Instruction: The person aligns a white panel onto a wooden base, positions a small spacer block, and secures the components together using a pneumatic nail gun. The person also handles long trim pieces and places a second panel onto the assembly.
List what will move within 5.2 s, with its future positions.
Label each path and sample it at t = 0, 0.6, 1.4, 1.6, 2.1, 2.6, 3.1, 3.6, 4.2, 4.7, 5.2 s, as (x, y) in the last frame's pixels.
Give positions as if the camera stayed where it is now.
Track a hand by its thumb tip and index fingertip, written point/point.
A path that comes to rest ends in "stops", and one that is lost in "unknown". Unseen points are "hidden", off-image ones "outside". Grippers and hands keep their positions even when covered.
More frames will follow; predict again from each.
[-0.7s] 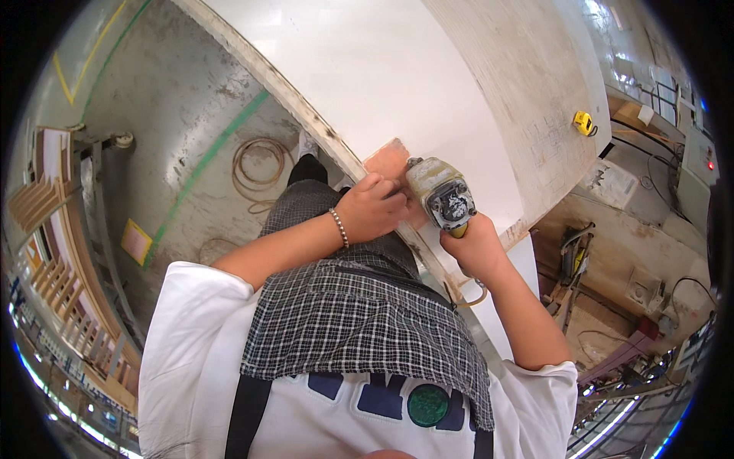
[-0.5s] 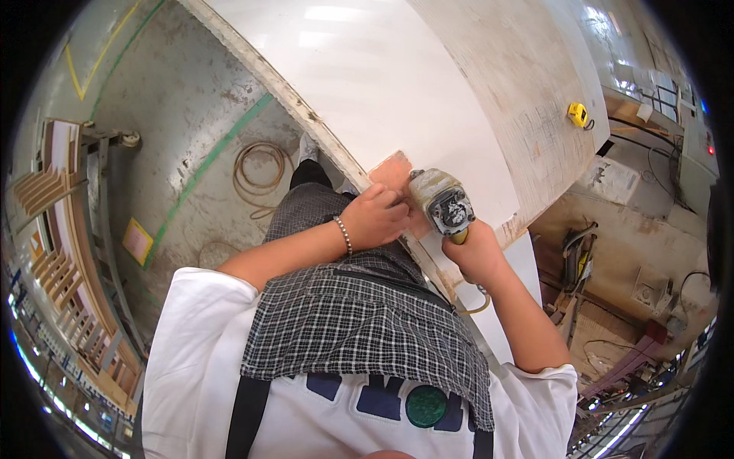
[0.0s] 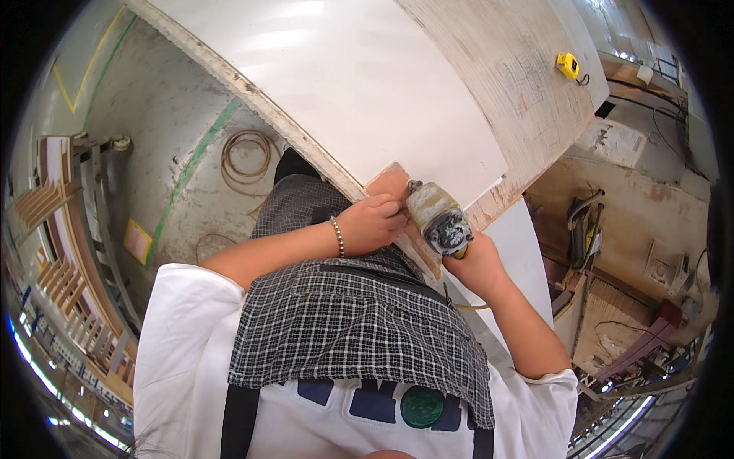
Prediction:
pneumatic nail gun: (439, 221) (469, 253) (531, 270) (553, 257) (572, 115) stops
small reddish spacer block: (391, 189) (421, 218) (447, 255) (436, 223) (336, 207) (386, 97) outside outside outside stops
long white panel: (338, 80) (338, 80) (338, 80) (338, 80) (338, 80) (338, 80) (338, 80) (338, 80) (338, 80) (338, 80) outside
left hand: (392, 235)/(396, 228) (404, 252)/(411, 249) (398, 241)/(412, 241) (378, 217)/(382, 203) (298, 220)/(292, 198) (343, 109)/(341, 95) outside (271, 61)/(289, 54) (348, 103)/(368, 74) (435, 83)/(419, 66) (454, 76)/(421, 62)
right hand: (445, 256)/(451, 226) (461, 279)/(467, 245) (492, 277)/(497, 271) (516, 261)/(536, 243) (553, 129)/(574, 108) (535, 133)/(565, 124) (448, 195)/(472, 194) outside (448, 73)/(473, 59) (472, 196)/(492, 194) (456, 224)/(471, 221)

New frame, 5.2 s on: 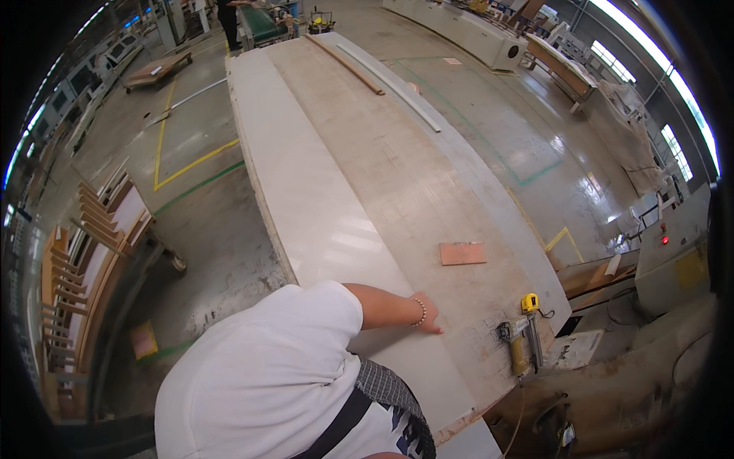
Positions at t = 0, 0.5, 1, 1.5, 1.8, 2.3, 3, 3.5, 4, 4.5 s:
long white panel: (327, 224) (348, 271) (350, 301) (386, 329) (400, 327) (381, 293) (415, 329) (396, 300) (425, 346) (463, 381)
left hand: (439, 332)/(422, 320) (318, 230)/(310, 210) (282, 204)/(288, 209) (348, 223)/(340, 218) (362, 243)/(376, 210) (364, 240)/(372, 207) (460, 443)/(468, 422) (397, 302)/(397, 271) (419, 321)/(423, 295) (446, 366)/(452, 351)
right hand: (431, 423)/(444, 422) (432, 456)/(432, 455) (433, 454)/(431, 455) outside outside (434, 374)/(450, 388) outside (451, 427)/(475, 424) (473, 452)/(493, 448) (473, 425)/(492, 414)

